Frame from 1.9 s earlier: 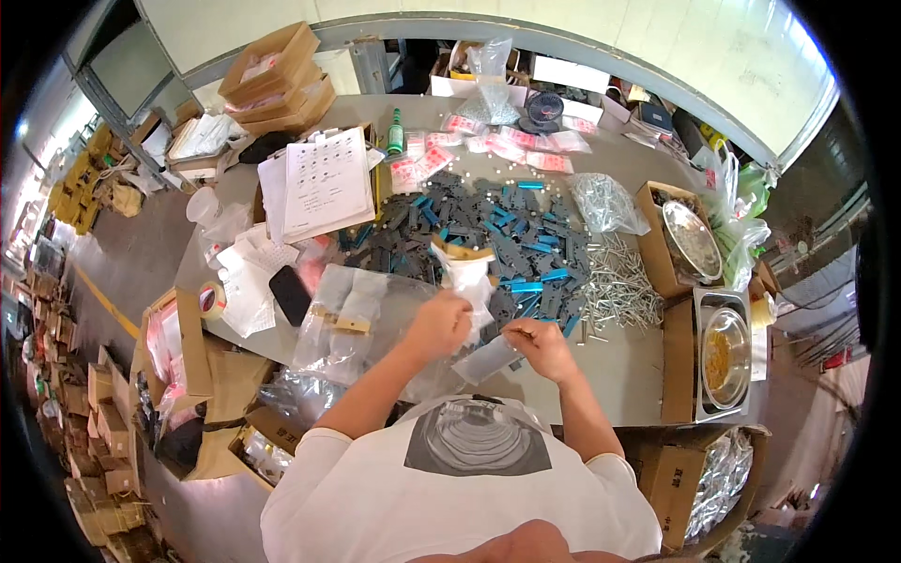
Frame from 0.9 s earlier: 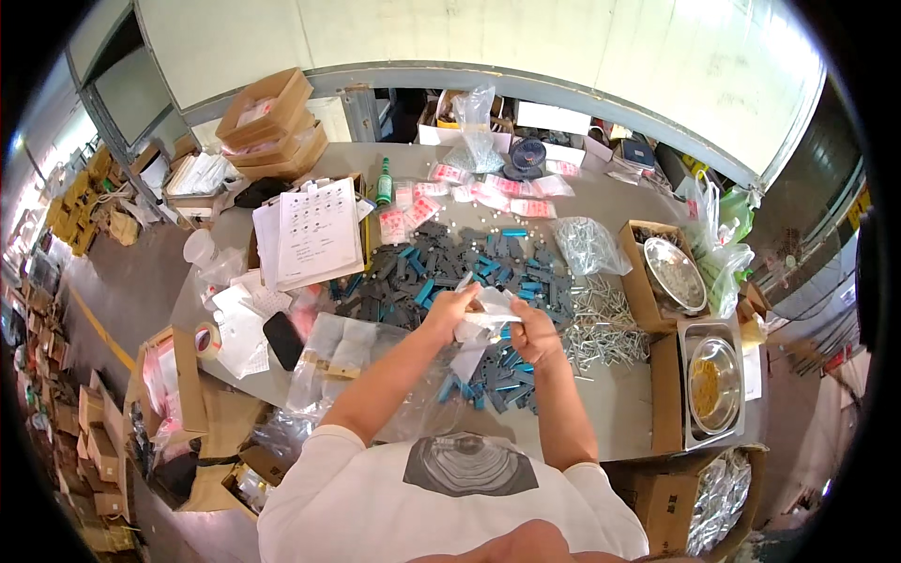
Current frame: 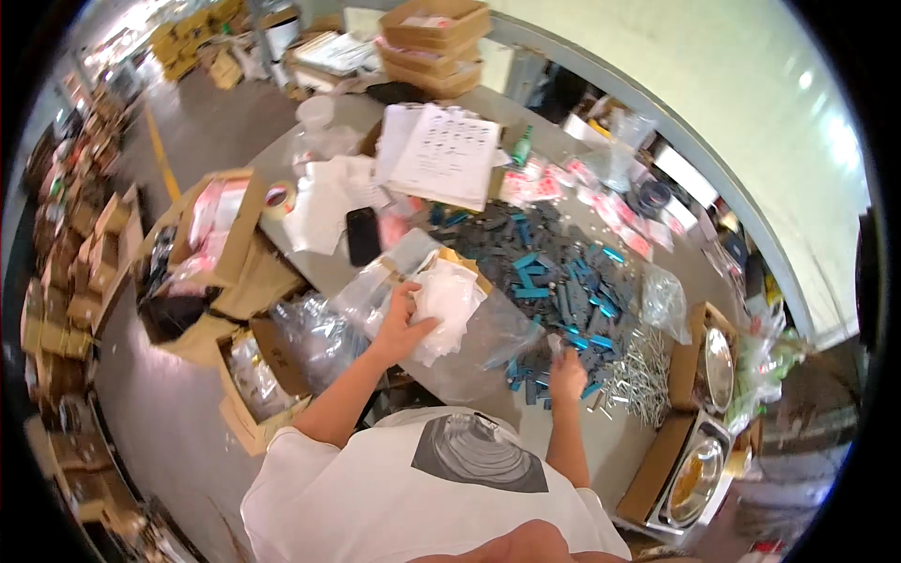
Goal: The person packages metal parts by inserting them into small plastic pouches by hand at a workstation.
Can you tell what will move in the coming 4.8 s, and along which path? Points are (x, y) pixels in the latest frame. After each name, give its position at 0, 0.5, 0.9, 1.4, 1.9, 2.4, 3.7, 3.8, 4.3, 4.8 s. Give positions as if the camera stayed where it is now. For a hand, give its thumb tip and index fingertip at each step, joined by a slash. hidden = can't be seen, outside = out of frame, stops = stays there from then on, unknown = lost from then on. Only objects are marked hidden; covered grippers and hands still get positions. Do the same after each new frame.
stack of white pouches with gold headers: (448, 298) (381, 309) (252, 370) (268, 368) (253, 370) stops
bundle of pouches with blue parts: hidden hidden hidden hidden hidden hidden (529, 376) (538, 380) (538, 399) (502, 407)
left hand: (437, 322)/(430, 300) (396, 350)/(388, 338) (264, 389)/(247, 370) (290, 382)/(275, 370) (254, 364)/(240, 355) outside (444, 432)/(471, 401) (475, 417)/(505, 386) (513, 415)/(538, 378) (496, 401)/(511, 386)
right hand: (558, 356)/(568, 353) (411, 336)/(410, 326) (402, 354)/(407, 338) (419, 370)/(421, 354) (525, 411)/(529, 399) (442, 339)/(448, 311) (538, 388)/(546, 372) (547, 390)/(553, 373) (532, 409)/(568, 394) (509, 410)/(510, 396)

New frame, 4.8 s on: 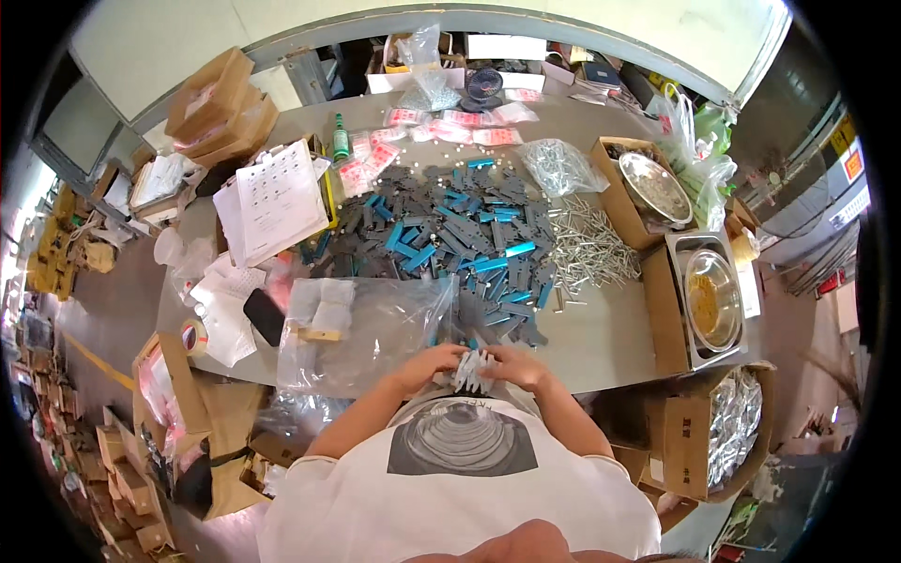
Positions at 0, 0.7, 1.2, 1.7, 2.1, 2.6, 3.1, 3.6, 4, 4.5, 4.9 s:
bundle of pouches with blue parts: (472, 370) (468, 374) (474, 355) (482, 362) (504, 358) (474, 363) stops
bunch of white pouches with gold headers: hidden hidden hidden hidden hidden (445, 337) (457, 301) (455, 257) (442, 248) (447, 245) (437, 228)
gold-header pouch with blue part: hidden hidden hidden hidden hidden hidden hidden hidden hidden (458, 338) (466, 318)
left hand: (460, 370)/(467, 345) (466, 375)/(460, 365) (473, 365)/(474, 340) (475, 383)/(478, 343) (458, 367)/(452, 335) (426, 337)/(437, 322) (459, 298)/(451, 303) (448, 251)/(451, 243) (438, 256)/(440, 253) (454, 269)/(431, 241) (431, 222)/(433, 221)
right hand: (479, 368)/(475, 353) (477, 373)/(480, 357) (475, 341)/(483, 338) (639, 296)/(637, 290) (633, 308)/(641, 293) (465, 333)/(461, 311) (458, 281)/(462, 283) (493, 221)/(484, 224) (468, 326)/(479, 310) (473, 343)/(481, 330) (483, 313)/(495, 314)

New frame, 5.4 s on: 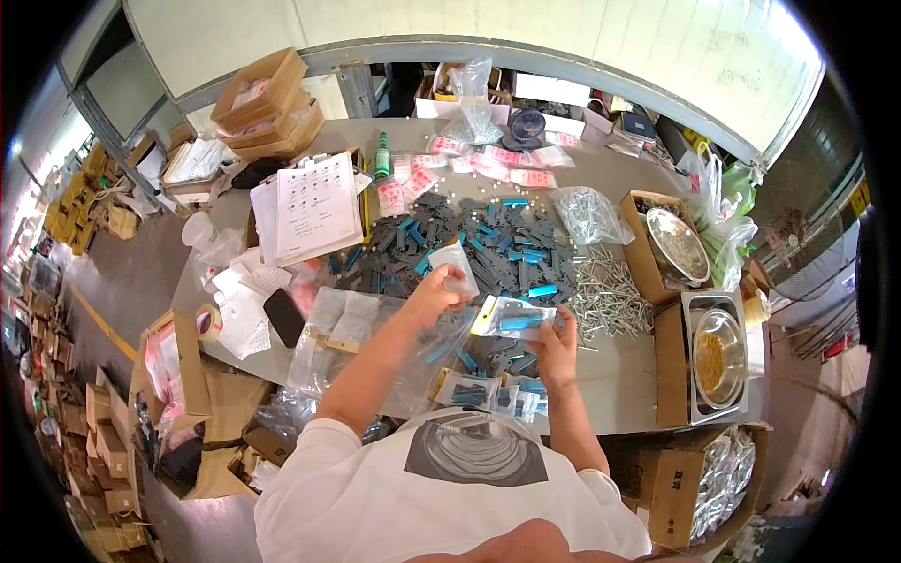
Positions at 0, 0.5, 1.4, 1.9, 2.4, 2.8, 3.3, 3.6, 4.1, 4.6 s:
bunch of white pouches with gold headers: (453, 267) (459, 266) (450, 267) (461, 278) (454, 266) (474, 271) (491, 274) (480, 272) (486, 294) (476, 286)
gold-header pouch with blue part: (512, 320) (489, 308) (479, 307) (468, 273) (462, 264) hidden hidden hidden hidden hidden
gold-header pouch with blue part: hidden hidden hidden hidden (467, 389) (499, 316) (503, 300) (512, 282) (488, 293) (490, 286)
left hand: (467, 292)/(468, 281) (482, 300)/(484, 310) (469, 280)/(475, 293) (461, 293)/(464, 287) (460, 293)/(474, 290) (485, 311)/(481, 319) (488, 323)/(481, 326) (486, 298)/(476, 305) (484, 307)/(486, 306) (473, 300)/(475, 298)
right hand: (545, 322)/(551, 311) (505, 335)/(507, 329) (516, 261)/(512, 266) (491, 337)/(497, 330) (477, 390)/(485, 374) (508, 334)/(506, 331) (486, 307)/(490, 307) (515, 272)/(506, 277) (524, 277)/(517, 280) (469, 400)/(475, 384)

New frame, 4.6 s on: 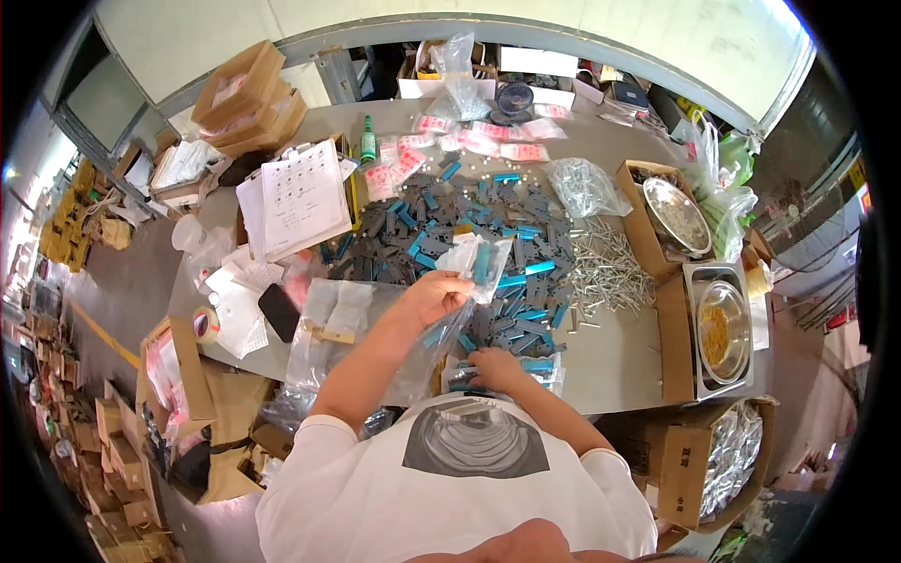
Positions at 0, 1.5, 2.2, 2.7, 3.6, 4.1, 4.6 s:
bunch of white pouches with gold headers: (472, 266) (438, 246) (437, 232) (467, 239) (472, 256) (458, 256) (469, 247)
gold-header pouch with blue part: (466, 376) (469, 279) (471, 226) (469, 239) hidden hidden hidden
gold-header pouch with blue part: hidden hidden hidden hidden (464, 377) (504, 321) (481, 277)
left hand: (469, 281)/(471, 279) (474, 286)/(463, 286) (475, 262)/(466, 268) (463, 239)/(466, 246) (462, 269)/(460, 270) (454, 273)/(458, 272) (470, 288)/(462, 291)
right hand: (472, 382)/(477, 366) (472, 279)/(470, 273) (485, 226)/(487, 232) (513, 217)/(509, 220) (477, 384)/(471, 359) (500, 318)/(495, 310) (481, 282)/(496, 257)

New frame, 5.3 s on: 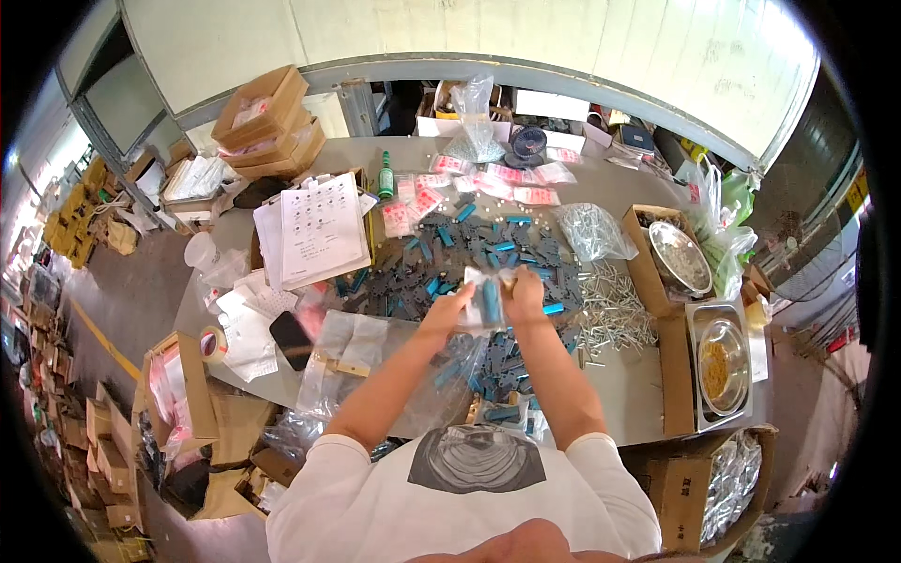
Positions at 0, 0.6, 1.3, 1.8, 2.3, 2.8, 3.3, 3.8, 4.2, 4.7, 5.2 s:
bunch of white pouches with gold headers: (479, 300) (477, 301) (482, 314) (493, 301) (502, 295) (475, 278) (475, 310) (484, 303) (477, 294) (494, 277) (486, 269)
gold-header pouch with blue part: hidden hidden (501, 399) (507, 349) (495, 337) (486, 310) (466, 285) (466, 271) hidden hidden hidden
gold-header pouch with blue part: hidden hidden hidden hidden hidden hidden hidden (507, 412) (504, 369) (492, 328) (489, 283)
left hand: (471, 288)/(479, 306) (458, 289)/(466, 297) (466, 314)/(475, 308) (483, 319)/(478, 317) (493, 330)/(481, 335) (478, 294)/(475, 310) (468, 315)/(476, 309) (466, 315)/(482, 303) (481, 318)/(475, 318) (492, 325)/(488, 323) (498, 316)/(490, 316)
right hand: (520, 265)/(514, 268) (529, 311)/(533, 311) (499, 403)/(487, 380) (516, 331)/(516, 323) (502, 319)/(506, 316) (521, 276)/(515, 279) (522, 318)/(528, 313) (511, 420)/(516, 401) (517, 369)/(522, 366) (503, 336)/(504, 326) (514, 289)/(510, 292)

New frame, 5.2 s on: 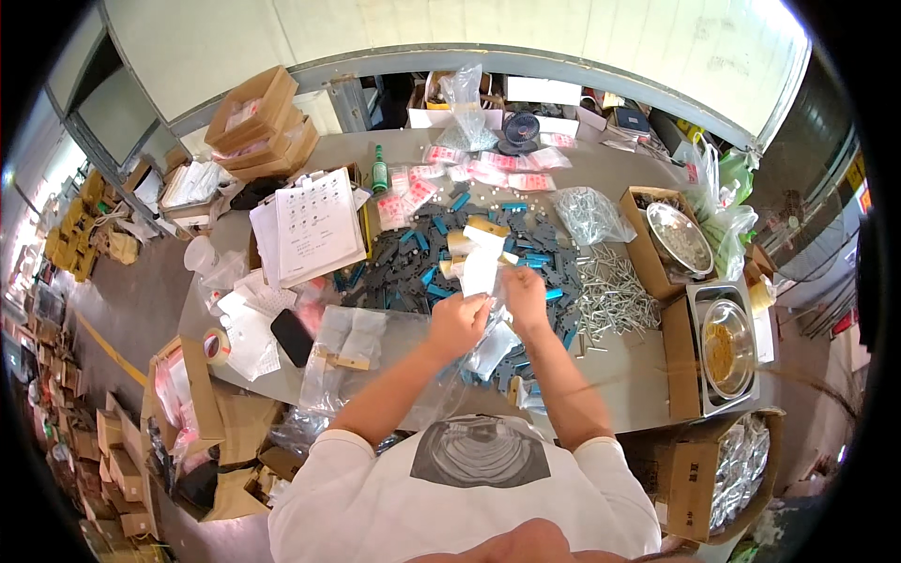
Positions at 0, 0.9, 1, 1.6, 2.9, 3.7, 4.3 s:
bunch of white pouches with gold headers: (477, 258) (463, 282) (462, 280) (462, 276) (477, 294) (461, 278) (459, 283)
white pouch with gold header: (493, 350) (488, 348) (488, 346) (520, 300) (485, 291) hidden hidden
white pouch with gold header: hidden hidden hidden (512, 358) hidden (511, 305) (524, 299)
left hand: (491, 304)/(484, 304) (460, 283)/(464, 282) (461, 283)/(465, 281) (465, 300)/(452, 310) (472, 281)/(480, 289) (456, 278)/(462, 276) (460, 302)/(460, 296)
right hand: (507, 276)/(504, 279) (507, 330)/(514, 325) (507, 331)/(514, 324) (521, 332)/(516, 330) (528, 260)/(516, 262) (518, 319)/(539, 304) (525, 300)/(521, 297)

